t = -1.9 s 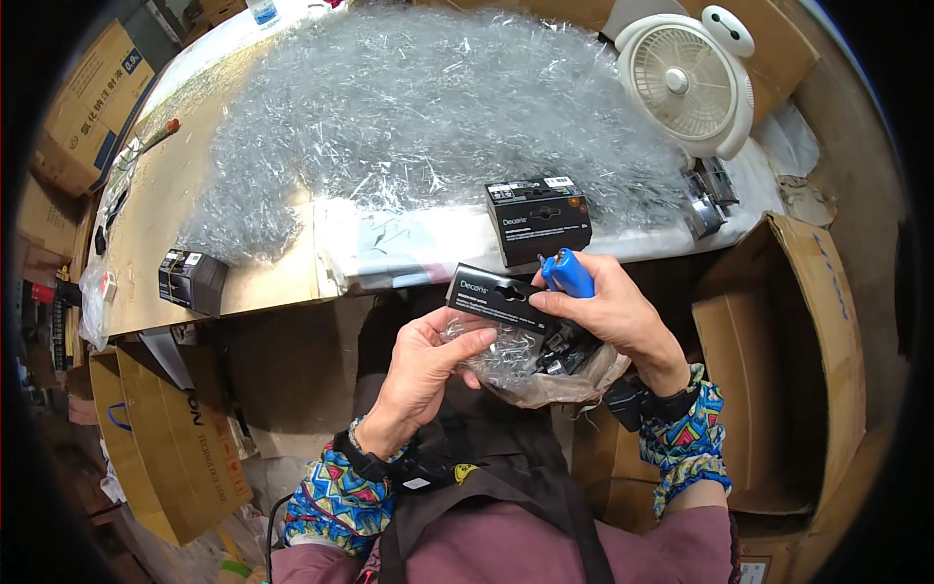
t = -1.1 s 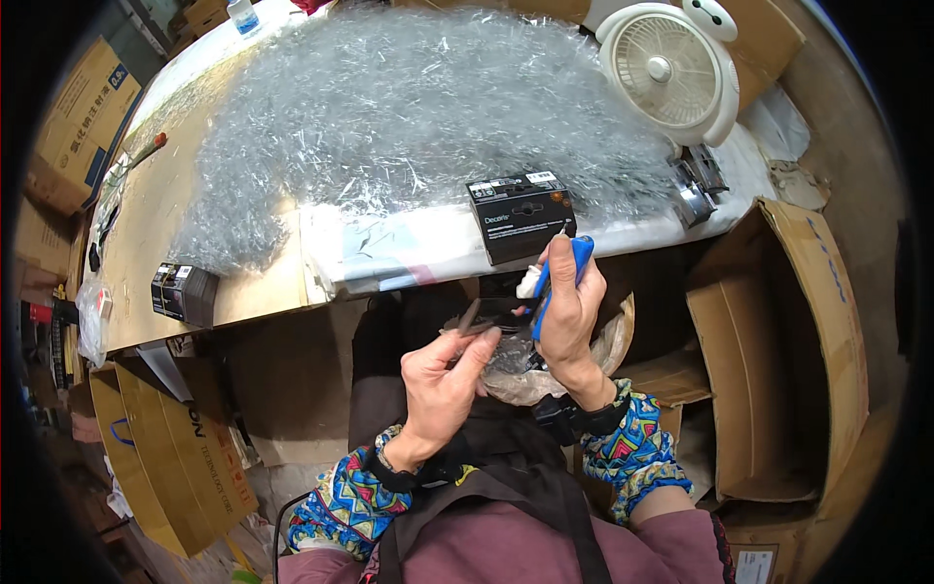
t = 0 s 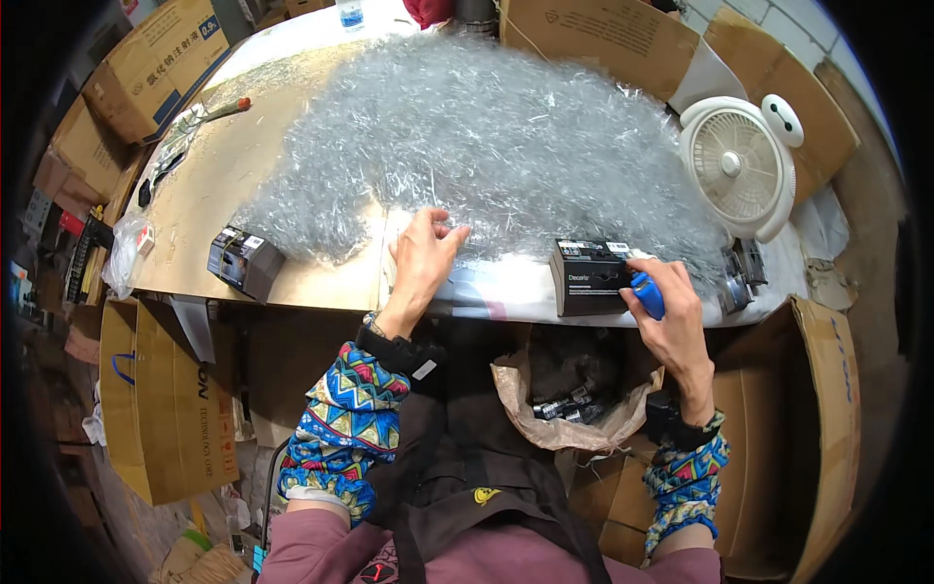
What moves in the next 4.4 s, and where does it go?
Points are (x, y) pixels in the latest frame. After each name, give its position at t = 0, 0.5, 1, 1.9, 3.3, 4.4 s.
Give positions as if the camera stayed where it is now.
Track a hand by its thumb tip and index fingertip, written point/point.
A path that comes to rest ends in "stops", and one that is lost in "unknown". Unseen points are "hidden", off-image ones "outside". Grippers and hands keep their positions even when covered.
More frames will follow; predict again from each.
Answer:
blue stapler: (648, 295) (670, 293) (608, 321) (616, 337) (645, 283) (614, 331)
black header card: (595, 280) (607, 274) (543, 339) (553, 357) hidden hidden
clear bag of metal hooks: hidden (478, 306) (533, 386) (553, 396) hidden hidden
black header card: hidden hidden hidden hidden (595, 283) (545, 342)
left hand: (463, 232)/(438, 213) (460, 288)/(465, 271) (539, 365)/(540, 350) (551, 376)/(553, 364) (455, 236)/(431, 211) (535, 367)/(540, 354)
right hand: (632, 292)/(642, 263) (635, 294)/(642, 279) (577, 339)/(580, 328) (625, 298)/(594, 315) (635, 289)/(636, 260) (583, 347)/(588, 339)

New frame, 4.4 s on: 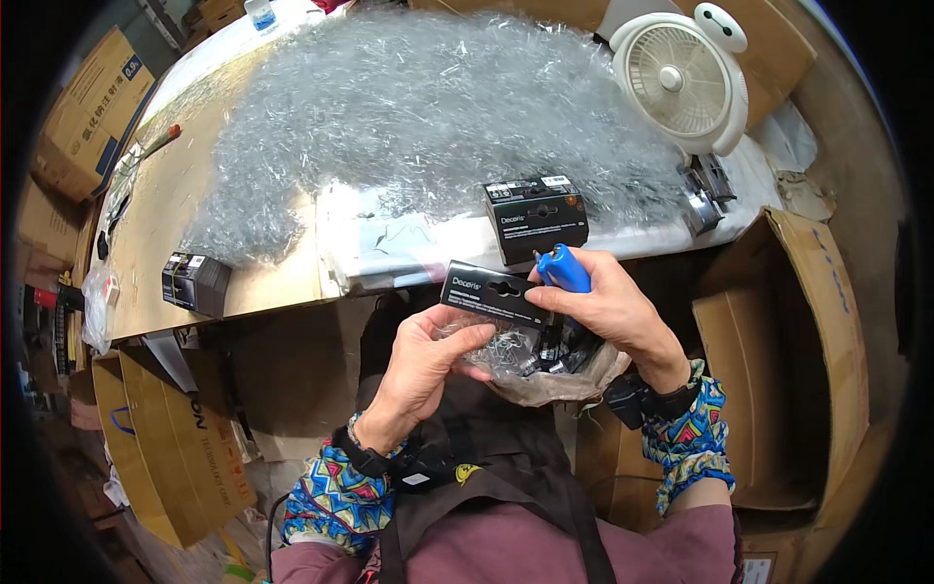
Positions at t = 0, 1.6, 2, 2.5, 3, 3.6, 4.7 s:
blue stapler: (565, 270) (590, 215) (622, 221) (586, 259) (547, 272) (556, 280) (602, 244)
black header card: hidden (535, 222) (542, 202) (508, 255) (478, 293) (490, 308) hidden
clear bag of metal hooks: hidden hidden (339, 223) (461, 316) (483, 342) (499, 344) hidden
left hand: (485, 323)/(490, 309) (390, 196)/(377, 191) (324, 214)/(318, 205) (443, 303)/(448, 286) (468, 315)/(476, 312) (487, 328)/(490, 322) (447, 211)/(431, 197)
right hand: (532, 293)/(539, 284) (577, 222)/(576, 187) (582, 218)/(591, 198) (544, 268)/(550, 255) (514, 295)/(523, 282) (565, 236)/(539, 251) (567, 240)/(581, 220)

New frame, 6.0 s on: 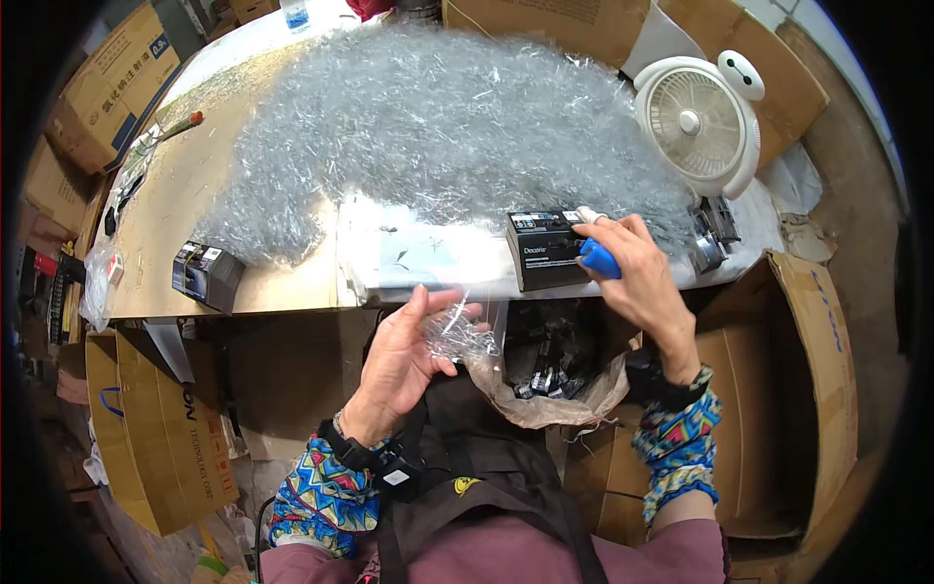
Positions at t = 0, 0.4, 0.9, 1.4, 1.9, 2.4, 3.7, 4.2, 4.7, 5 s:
blue stapler: (598, 258) (618, 267) (560, 298) (576, 298) (570, 316) (620, 265) (564, 297) (575, 298) (579, 323) (578, 328)
black header card: (552, 250) (549, 270) (506, 324) (509, 329) (520, 341) hidden hidden hidden hidden hidden
clear bag of metal hooks: (463, 330) (483, 339) (499, 373) (514, 369) hidden hidden hidden hidden hidden hidden
black header card: hidden hidden hidden hidden hidden (552, 251) (499, 318) (509, 328) (534, 349) hidden
left hand: (433, 295)/(459, 295) (468, 328)/(476, 318) (499, 346)/(506, 345) (503, 350)/(506, 346) (522, 353)/(527, 338) (413, 204)/(400, 201) (491, 340)/(496, 339) (505, 344)/(510, 343) (530, 354)/(535, 342) (543, 369)/(546, 355)
right hand: (600, 269)/(585, 231) (583, 278)/(589, 258) (536, 324)/(540, 308) (596, 253)/(568, 267) (580, 278)/(561, 288) (589, 258)/(602, 238) (535, 319)/(541, 307) (593, 251)/(563, 266) (622, 286)/(579, 288) (606, 287)/(571, 308)

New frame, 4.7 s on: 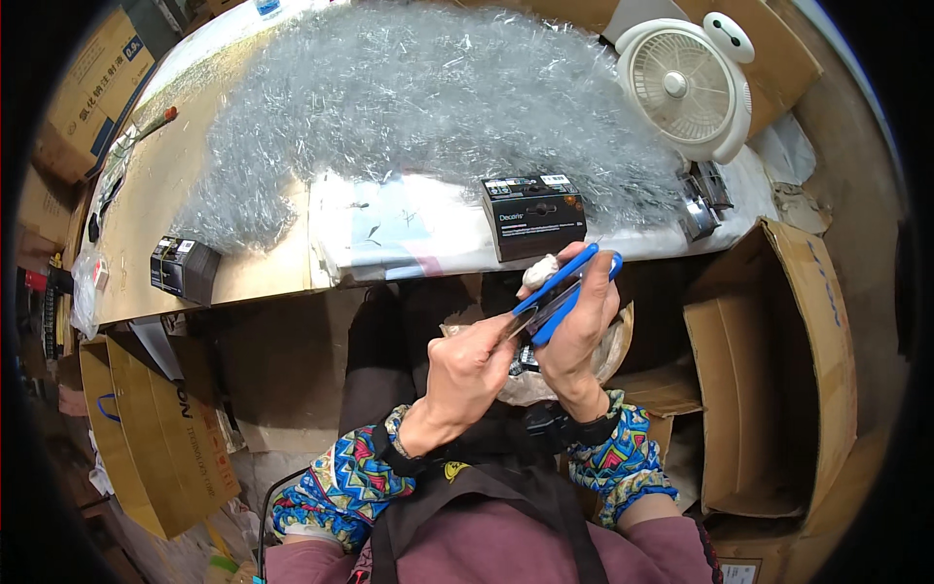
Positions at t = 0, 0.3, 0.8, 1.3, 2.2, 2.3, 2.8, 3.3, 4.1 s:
blue stapler: (563, 293) (563, 299) (584, 217) (614, 220) (587, 255) (578, 258) (548, 266) (583, 253) (558, 303)
black header card: hidden hidden (529, 221) (533, 207) (509, 252) (504, 265) (485, 294) (488, 303) (517, 325)
clear bag of metal hooks: hidden hidden hidden (433, 262) (476, 318) (479, 322) (487, 341) (492, 345) hidden
left hand: (514, 329)/(518, 315) (528, 344)/(531, 330) (469, 184)/(459, 174) (401, 247)/(417, 229) (465, 306)/(477, 289) (473, 308)/(481, 291) (478, 309)/(485, 311) (481, 321)/(491, 313) (510, 335)/(521, 309)
right hand: (608, 252)/(562, 257) (591, 254)/(554, 279) (570, 214)/(575, 181) (570, 218)/(576, 207) (548, 260)/(552, 252) (540, 270)/(542, 261) (521, 290)/(533, 271) (607, 201)/(575, 211) (610, 268)/(562, 265)

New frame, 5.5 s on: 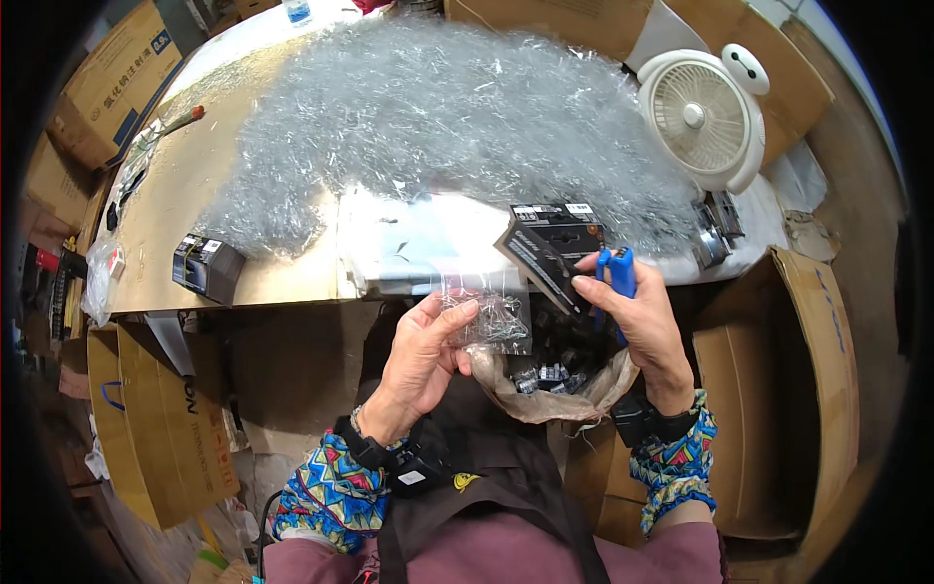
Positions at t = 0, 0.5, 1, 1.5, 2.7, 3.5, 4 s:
blue stapler: (617, 276) (579, 287) (565, 290) (580, 296) (579, 313) (610, 245) (609, 274)
black header card: (544, 267) (506, 305) (504, 312) (510, 322) hidden hidden hidden
clear bag of metal hooks: (487, 317) (501, 347) (506, 359) (516, 362) hidden hidden hidden
black header card: hidden hidden hidden hidden (562, 246) (562, 246) (544, 266)
left hand: (472, 305)/(477, 290) (499, 331)/(500, 320) (493, 325)/(499, 335) (505, 337)/(504, 336) (405, 195)/(393, 176) (435, 223)/(405, 198) (462, 299)/(472, 290)
right hand: (579, 282)/(580, 269) (545, 304)/(548, 295) (540, 313)/(548, 297) (596, 256)/(570, 259) (570, 285)/(576, 284) (593, 249)/(594, 223) (575, 276)/(576, 268)

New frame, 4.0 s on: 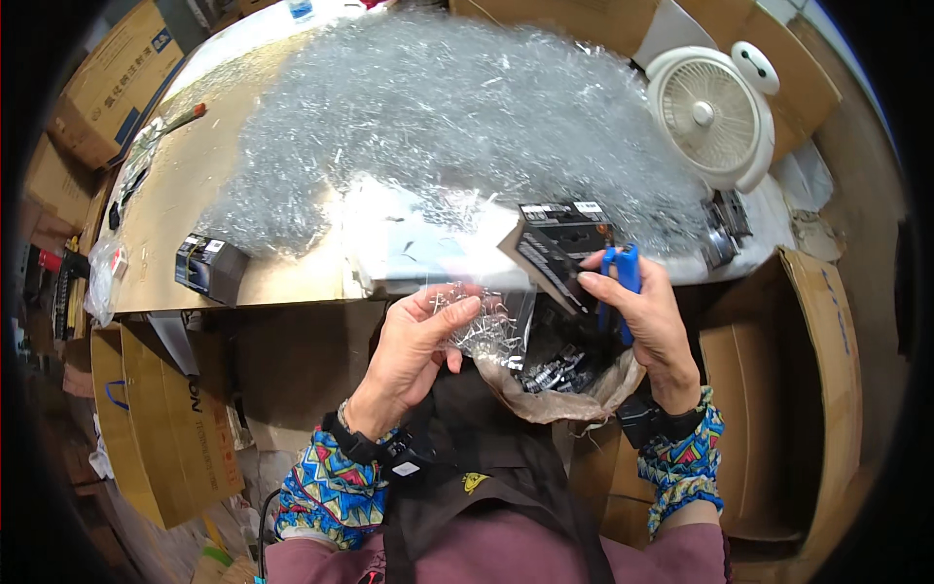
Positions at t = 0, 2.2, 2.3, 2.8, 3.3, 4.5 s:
blue stapler: (620, 276) (621, 240) (635, 244) (595, 268) (584, 266) (602, 309)
black header card: hidden (567, 246) (571, 228) (518, 279) (501, 299) hidden
clear bag of metal hooks: hidden (446, 222) (435, 235) (497, 330) (504, 345) hidden
left hand: (472, 300)/(481, 291) (439, 216)/(430, 202) (417, 227)/(415, 208) (496, 325)/(497, 302) (495, 313)/(501, 316) (520, 328)/(520, 300)
right hand: (586, 278)/(587, 269) (607, 242)/(607, 215) (609, 239)/(617, 214) (558, 280)/(562, 271) (536, 285)/(549, 273) (602, 273)/(606, 281)

